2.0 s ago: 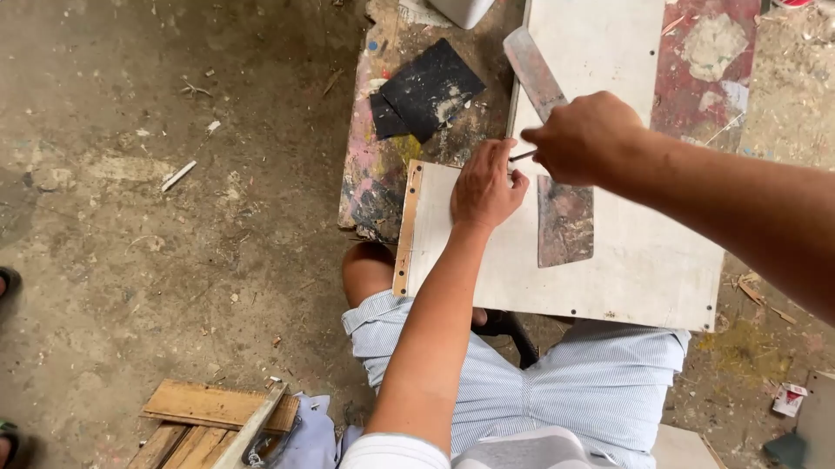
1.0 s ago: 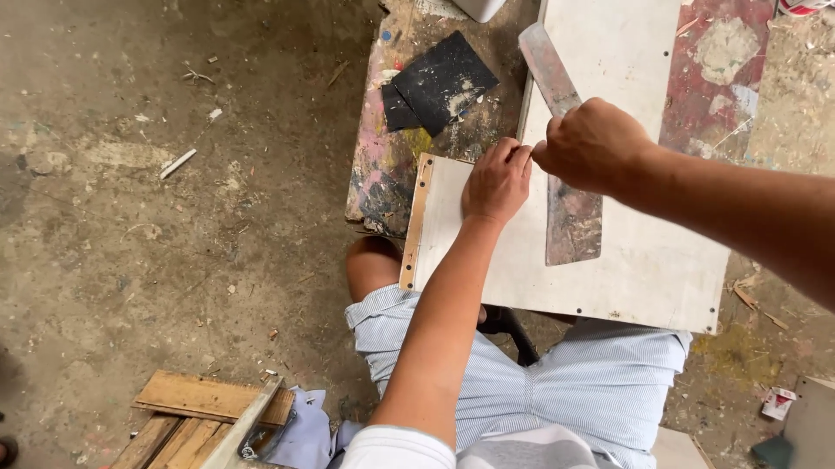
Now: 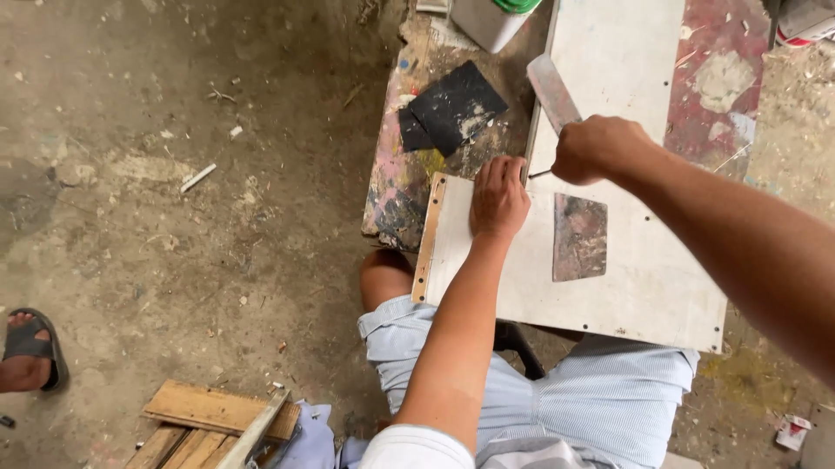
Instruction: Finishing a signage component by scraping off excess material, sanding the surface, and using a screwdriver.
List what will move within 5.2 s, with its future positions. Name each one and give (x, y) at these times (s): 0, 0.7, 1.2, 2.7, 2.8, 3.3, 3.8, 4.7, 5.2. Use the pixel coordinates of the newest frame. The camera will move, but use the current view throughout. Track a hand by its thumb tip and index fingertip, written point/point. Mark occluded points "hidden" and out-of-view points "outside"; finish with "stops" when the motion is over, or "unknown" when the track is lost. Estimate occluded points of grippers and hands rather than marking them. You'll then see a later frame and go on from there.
red-handled screwdriver: (548, 172) (744, 310) (723, 326) (575, 208) (577, 204) (558, 175) (563, 173) (532, 188) (536, 182)
white wooden number 1 sign: (607, 91) (625, 101) (631, 126) (616, 106) stops
left hand: (514, 175)/(524, 165) (517, 184)/(519, 172) (519, 183)/(511, 190) (507, 201)/(518, 188) (507, 201)/(518, 188) (509, 199)/(515, 187) (511, 204)/(521, 184) (515, 201)/(521, 179) (527, 208)/(518, 189)
right hand: (558, 160)/(574, 162) (719, 316)/(716, 337) (704, 335)/(709, 360) (588, 220)/(581, 204) (590, 212)/(582, 200) (591, 172)/(570, 173) (578, 173)/(565, 153) (558, 190)/(554, 186) (557, 174)/(553, 172)

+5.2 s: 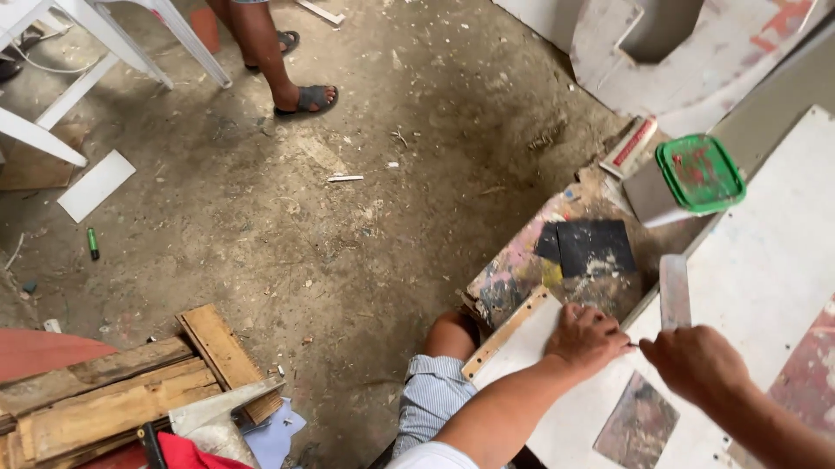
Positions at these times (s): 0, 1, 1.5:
left hand: (621, 361)/(619, 340) (612, 364)/(618, 347) (604, 345)/(617, 325)
right hand: (662, 350)/(658, 347) (641, 345)/(661, 352) (701, 379)/(705, 370)

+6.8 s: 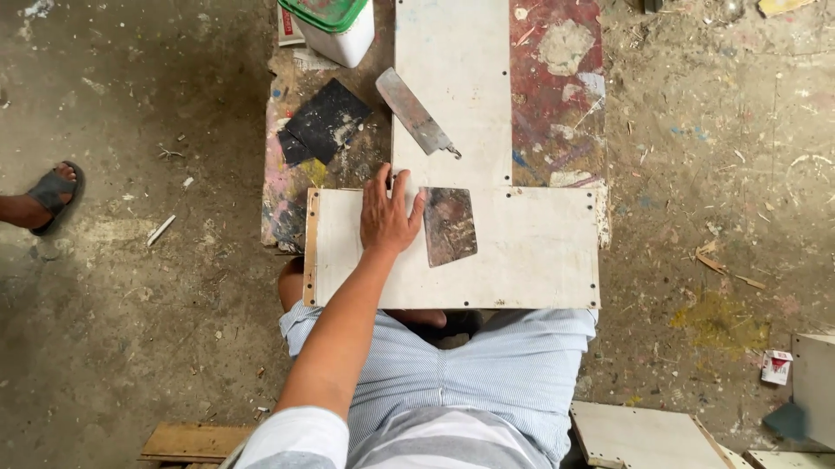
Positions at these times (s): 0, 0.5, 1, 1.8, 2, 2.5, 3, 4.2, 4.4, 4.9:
red-handled screwdriver: hidden (626, 431) (586, 286) (605, 294) (602, 305) (564, 288) (539, 273) (533, 255) (535, 250) (635, 243)
long metal scraper blade: (415, 112) (415, 112) (415, 112) (415, 112) (399, 130) (326, 158) (327, 252) (322, 258) stops
white wooden number 1 sign: (453, 91) (453, 91) (452, 98) (435, 119) stops
left hand: (421, 193)/(406, 171) (385, 193)/(380, 182) (387, 202)/(382, 190) (407, 153)/(373, 133) (396, 127)/(369, 124) (309, 138)/(320, 142) (325, 219)/(319, 198) (483, 223)/(489, 202) (485, 236)/(494, 225) (482, 236)/(491, 217)

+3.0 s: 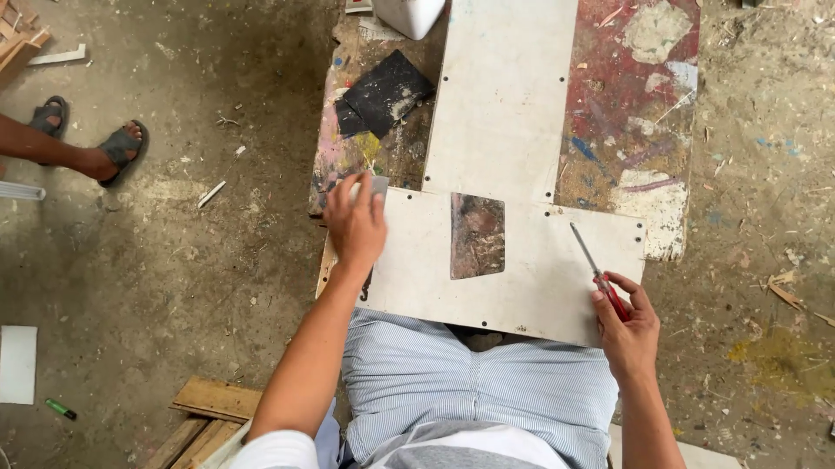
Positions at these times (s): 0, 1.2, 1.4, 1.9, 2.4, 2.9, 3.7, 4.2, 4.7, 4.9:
red-handled screwdriver: (599, 276) (595, 256) (599, 250) (723, 255) (631, 234) (602, 194) (578, 170) (568, 169) hidden hidden
left hand: (374, 194)/(371, 172) (540, 217)/(548, 195) (540, 230)/(551, 221) (538, 231)/(549, 211) (535, 218)/(537, 193) (534, 217)/(538, 191) (556, 197)/(555, 187) (556, 196)/(551, 189) (541, 201)/(545, 184) (539, 204)/(549, 180)
right hand: (596, 293)/(608, 275) (601, 267)/(604, 252) (606, 261)/(609, 245) (725, 275)/(737, 260) (657, 226)/(654, 228) (610, 182)/(614, 188) (582, 142)/(587, 138) (579, 132)/(570, 156) (552, 131)/(550, 158) (567, 147)/(547, 182)

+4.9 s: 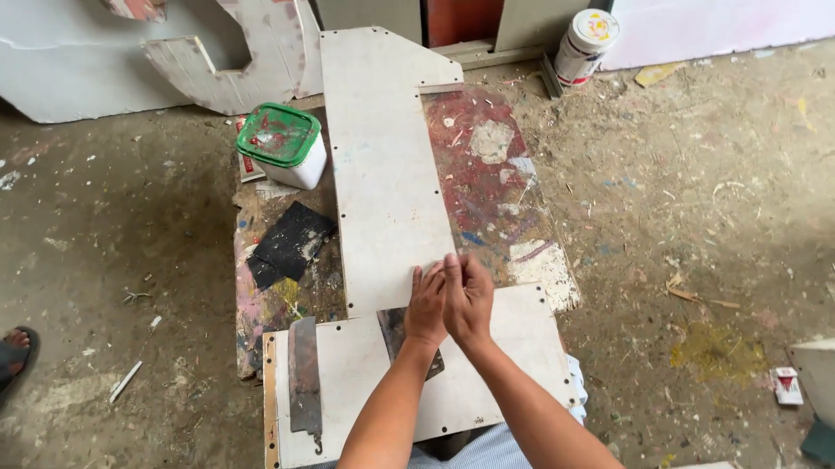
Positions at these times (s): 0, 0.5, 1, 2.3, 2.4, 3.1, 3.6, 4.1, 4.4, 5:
left hand: (455, 293)/(455, 271) (454, 294)/(454, 272) (464, 286)/(458, 276) (460, 285)/(457, 278) (460, 287)/(457, 277) (457, 288)/(454, 277) (453, 290)/(452, 274) (465, 284)/(462, 278) stops
right hand: (449, 253)/(445, 284) (453, 247)/(447, 254) (472, 275)/(463, 264) (460, 277)/(469, 269) (464, 270)/(464, 276) (459, 282)/(451, 266) (453, 288)/(446, 263) (470, 271)/(470, 264) (475, 273)/(472, 267) (464, 285)/(451, 256)

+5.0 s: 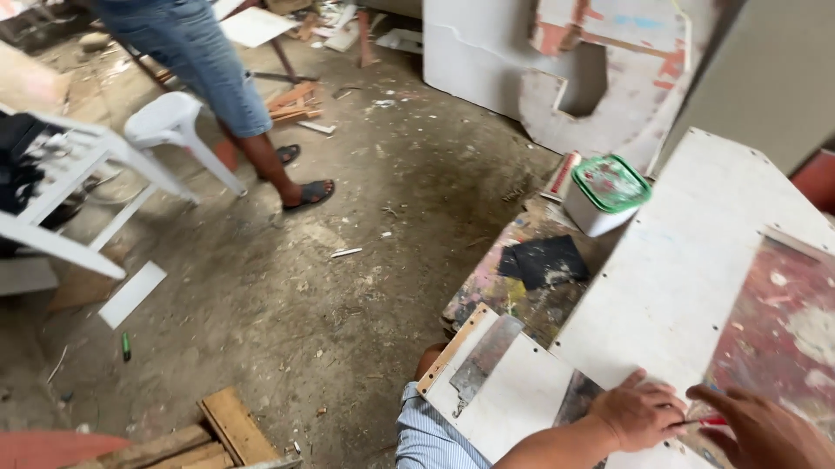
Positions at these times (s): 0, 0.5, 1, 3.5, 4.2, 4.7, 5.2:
right hand: (688, 428)/(691, 393) (717, 426)/(724, 416) (716, 430)/(702, 406) unknown

